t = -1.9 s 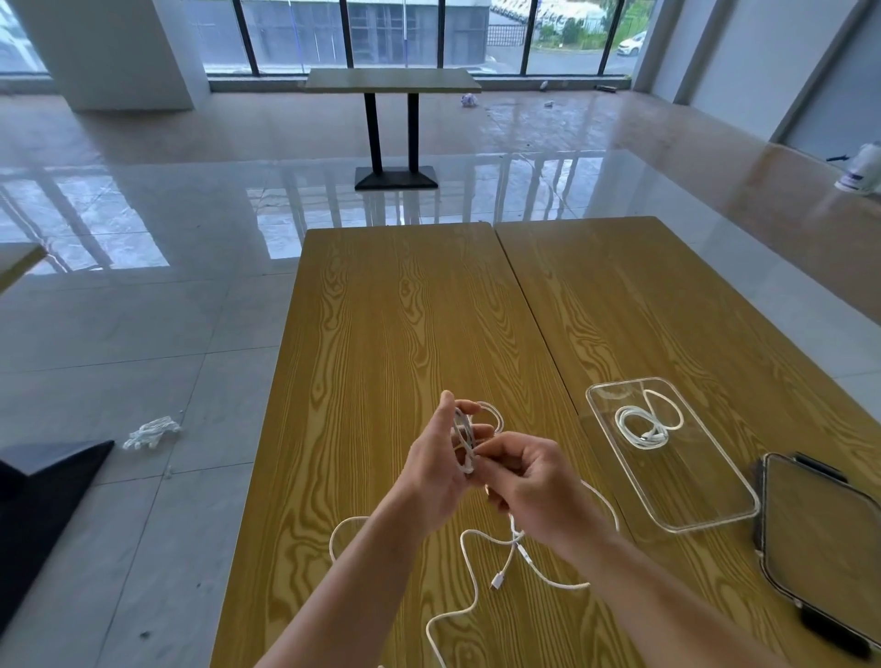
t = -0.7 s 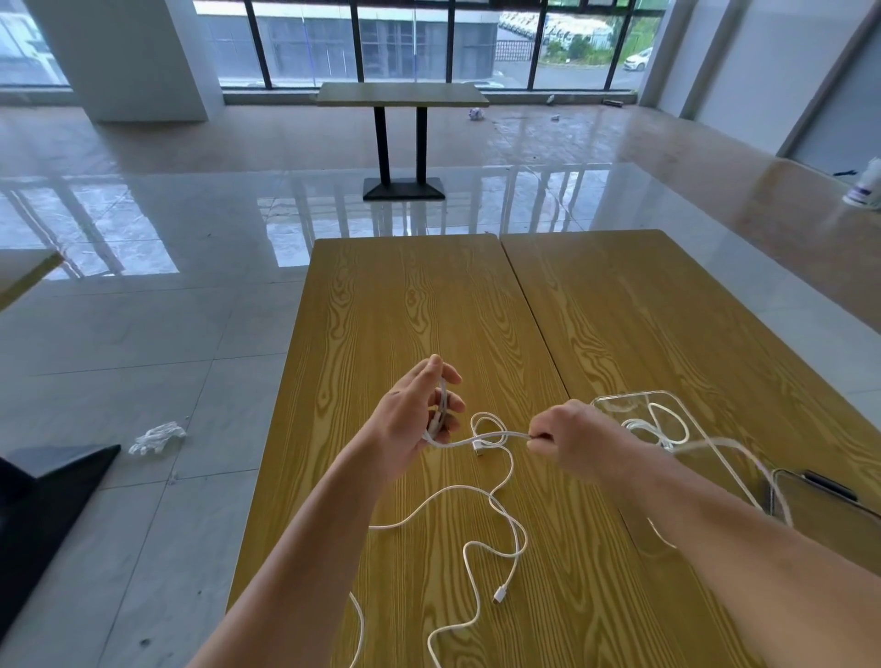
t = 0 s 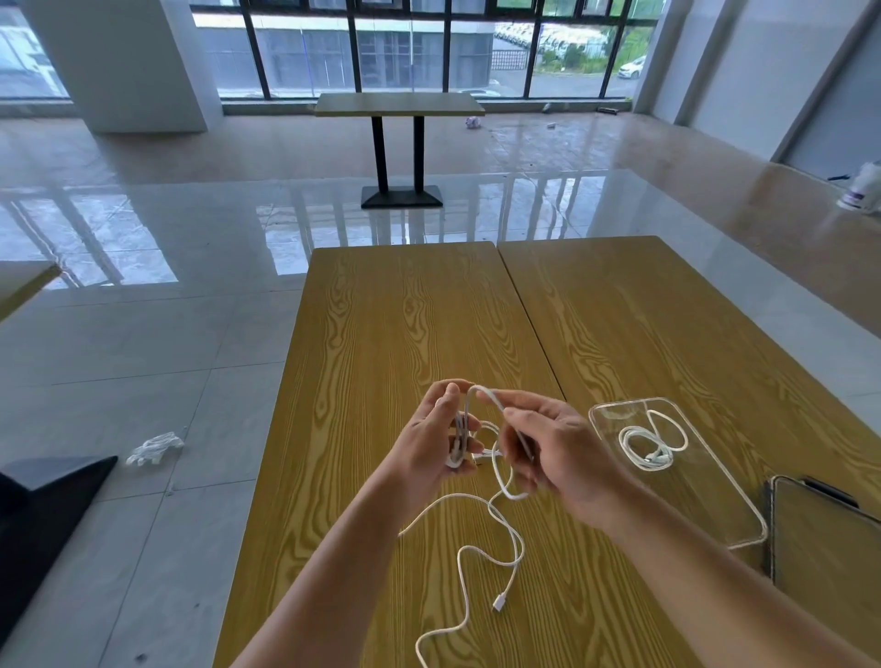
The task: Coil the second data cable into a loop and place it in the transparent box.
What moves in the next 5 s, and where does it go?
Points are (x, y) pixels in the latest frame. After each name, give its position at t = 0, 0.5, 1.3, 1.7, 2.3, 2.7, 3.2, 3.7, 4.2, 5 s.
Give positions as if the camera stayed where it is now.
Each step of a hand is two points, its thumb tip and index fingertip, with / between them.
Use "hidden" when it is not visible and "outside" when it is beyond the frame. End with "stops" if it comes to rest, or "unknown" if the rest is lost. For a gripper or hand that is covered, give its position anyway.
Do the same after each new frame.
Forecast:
light grey data cable: (461, 435) (468, 430) (448, 424) (455, 428) (445, 418) (457, 424) (437, 416) (454, 424) (461, 430) (455, 414)
left hand: (455, 387)/(483, 394) (458, 384)/(479, 399) (455, 383)/(470, 404) (468, 399)/(479, 415) (444, 374)/(463, 382) (456, 376)/(468, 390) (438, 373)/(451, 386) (453, 388)/(468, 399) (462, 389)/(483, 393) (460, 400)/(461, 384)
right hand: (504, 412)/(473, 400) (467, 453)/(476, 476) (512, 432)/(513, 447) (492, 415)/(488, 425) (522, 419)/(500, 406) (464, 451)/(441, 433) (528, 475)/(549, 496) (503, 390)/(489, 409) (477, 413)/(457, 397) (485, 440)/(492, 431)

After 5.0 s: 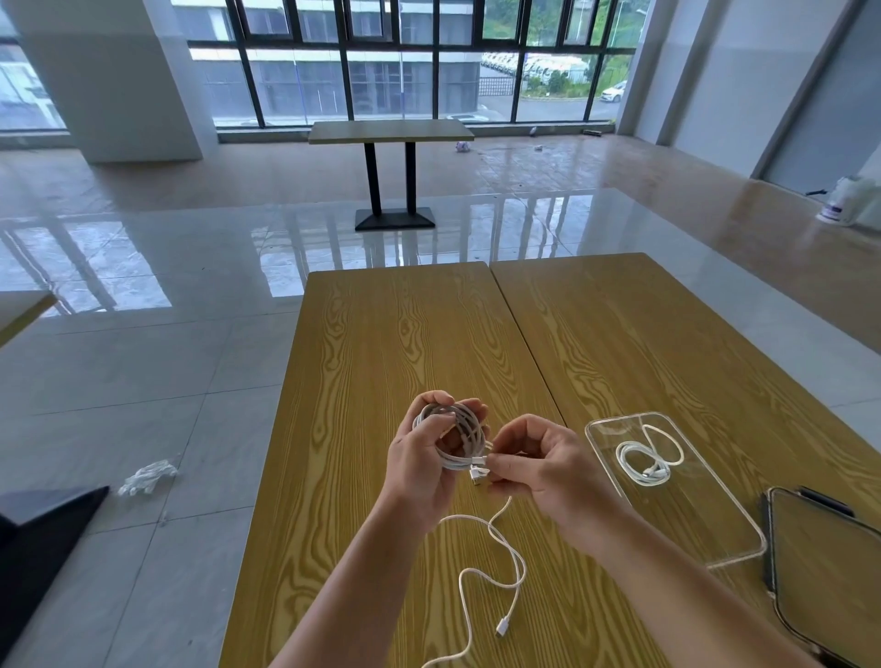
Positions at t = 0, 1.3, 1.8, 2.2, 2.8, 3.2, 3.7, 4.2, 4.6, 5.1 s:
light grey data cable: (453, 435) (470, 452) (463, 444) (469, 446) (478, 453) (480, 452) (479, 457) (461, 442) (470, 442) (469, 438)
left hand: (457, 421)/(458, 405) (474, 453)/(487, 425) (451, 442)/(466, 416) (463, 445)/(470, 415) (473, 444)/(482, 418) (476, 423)/(480, 408) (476, 424)/(484, 430) (446, 413)/(458, 410) (445, 413)/(460, 406) (445, 409)/(457, 399)
right hand: (483, 460)/(489, 451) (482, 473)/(482, 439) (484, 467)/(485, 433) (492, 460)/(489, 444) (505, 449)/(505, 427) (502, 454)/(507, 442) (499, 461)/(499, 463) (484, 478)/(490, 483) (505, 467)/(505, 460) (485, 456)/(492, 442)

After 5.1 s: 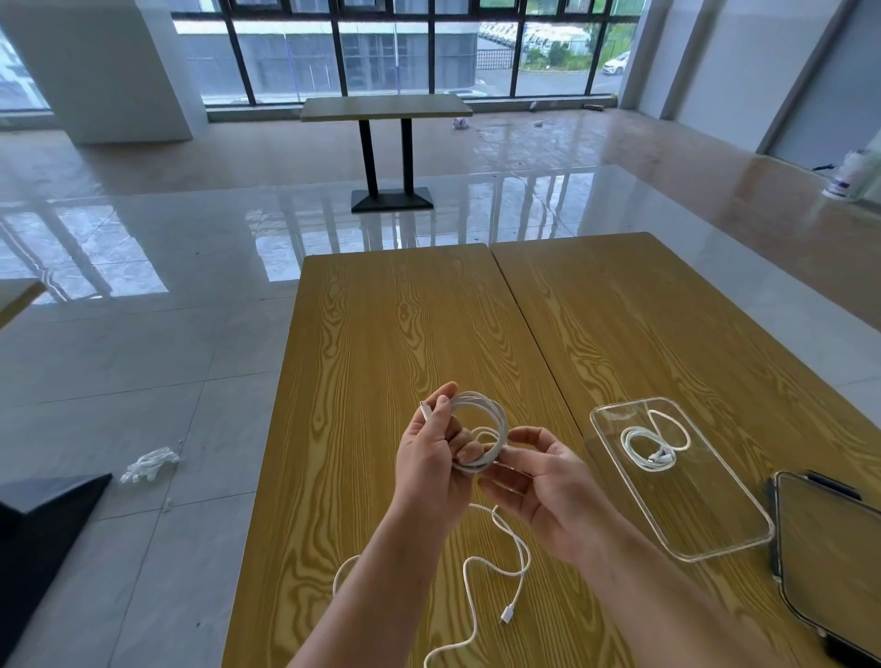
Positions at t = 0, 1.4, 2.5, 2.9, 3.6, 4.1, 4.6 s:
light grey data cable: (474, 431) (486, 452) (535, 476) (607, 471) (694, 457) (710, 449) (719, 437)
left hand: (448, 401)/(461, 390) (461, 401)/(483, 409) (510, 429)/(536, 442) (584, 437)/(591, 441) (675, 453)/(667, 443) (660, 429)/(663, 431) (671, 411)/(675, 406)
right hand: (490, 450)/(497, 434) (486, 453)/(478, 447) (553, 460)/(563, 450) (622, 468)/(625, 453) (704, 465)/(697, 444) (723, 459)/(719, 444) (730, 448)/(732, 436)

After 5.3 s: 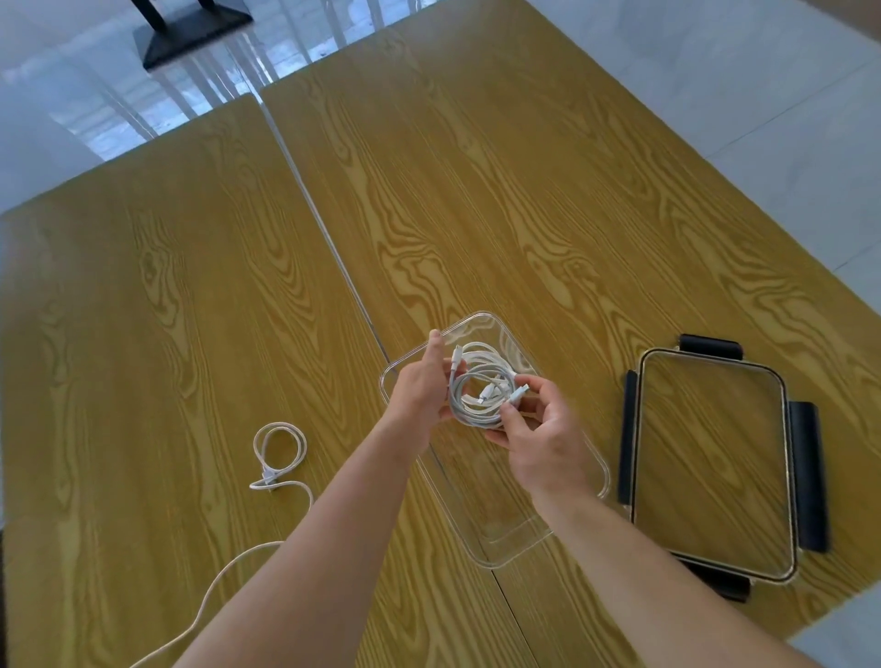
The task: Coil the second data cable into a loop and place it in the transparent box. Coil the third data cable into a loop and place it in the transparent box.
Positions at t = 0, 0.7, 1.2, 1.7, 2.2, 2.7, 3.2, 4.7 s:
light grey data cable: (485, 395) (476, 408) (467, 407) (454, 405) (443, 405) stops
left hand: (437, 331)/(470, 369) (459, 367)/(466, 386) (426, 385)/(438, 387) (417, 379)/(429, 382) (412, 384)/(428, 384) (420, 377)/(429, 388) (406, 392)/(413, 393) (139, 658)/(157, 645)
right hand: (504, 401)/(509, 377) (494, 416)/(496, 398) (486, 423)/(484, 403) (473, 422)/(467, 398) (461, 434)/(462, 396) (462, 429)/(453, 395) (486, 428)/(490, 401) (316, 532)/(306, 538)

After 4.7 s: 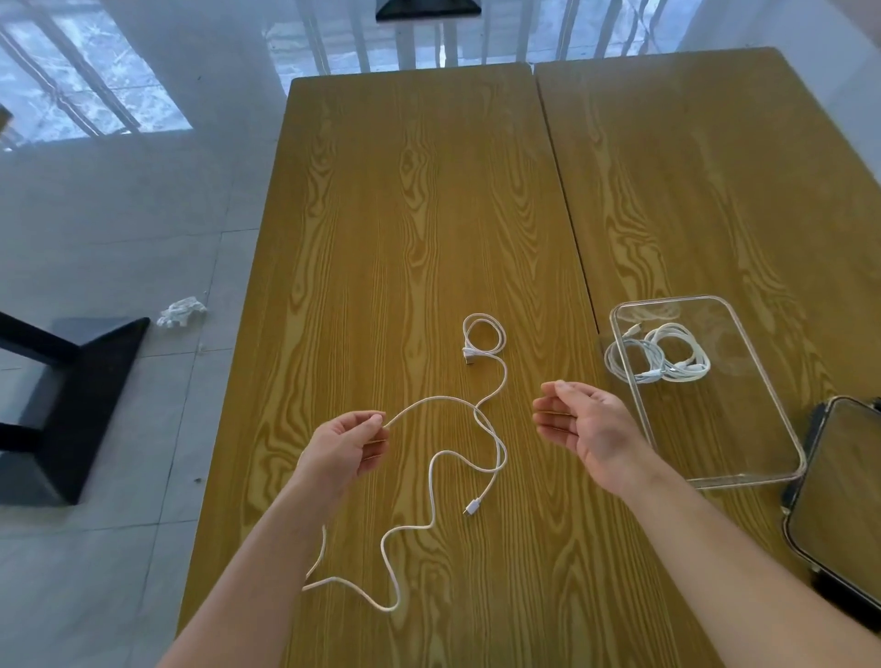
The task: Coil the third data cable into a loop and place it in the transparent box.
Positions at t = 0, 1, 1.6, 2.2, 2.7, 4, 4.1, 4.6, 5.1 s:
white data cable: (471, 420) (481, 350) (471, 332) (468, 321) (449, 365) (351, 459) (350, 454) (347, 408) (290, 373)
left hand: (378, 420)/(388, 419) (471, 327)/(459, 330) (467, 328)/(463, 324) (463, 324)/(459, 312) (424, 344)/(422, 318) (357, 392)/(385, 429) (349, 386)/(377, 439) (333, 373)/(373, 407) (268, 324)/(314, 358)
right hand: (558, 389)/(540, 393) (502, 339)/(504, 335) (487, 334)/(491, 331) (488, 307)/(487, 304) (449, 359)/(458, 335) (340, 415)/(334, 447) (339, 414)/(340, 412) (387, 367)/(365, 365) (389, 363)/(378, 375)

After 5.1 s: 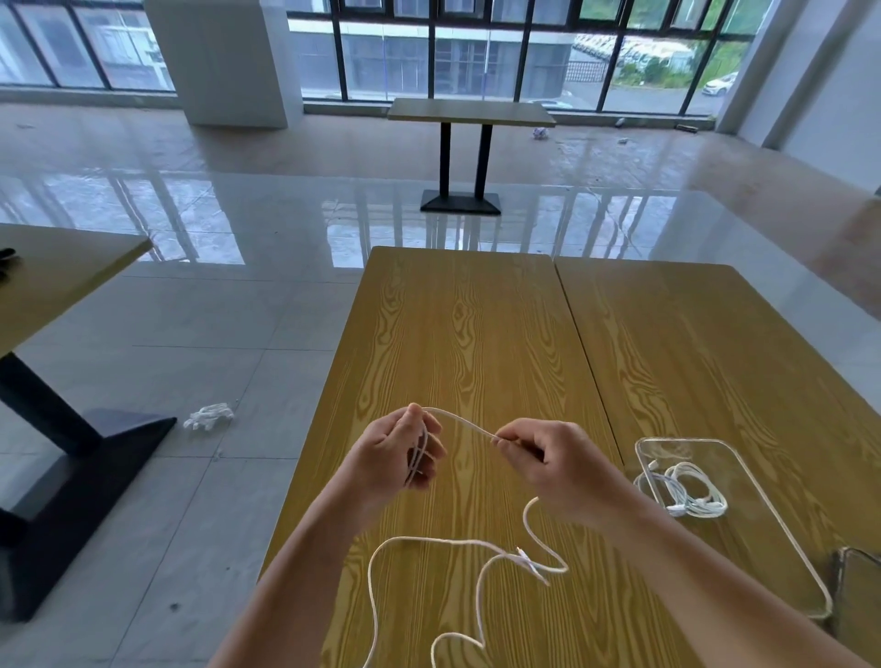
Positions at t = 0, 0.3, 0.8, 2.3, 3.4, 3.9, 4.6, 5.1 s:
white data cable: (424, 443) (440, 431) (423, 462) (423, 423) (461, 444) (420, 423) (402, 422) (441, 428)
left hand: (415, 406)/(441, 435) (414, 389)/(451, 399) (401, 390)/(426, 404) (399, 378)/(434, 386) (468, 387)/(495, 426) (414, 378)/(442, 399) (370, 369)/(396, 382) (438, 374)/(464, 397)
right hand: (499, 443)/(487, 452) (476, 467)/(476, 492) (466, 479)/(467, 511) (471, 469)/(463, 468) (480, 401)/(466, 405) (531, 377)/(518, 376) (465, 473)/(484, 504) (480, 401)/(473, 417)

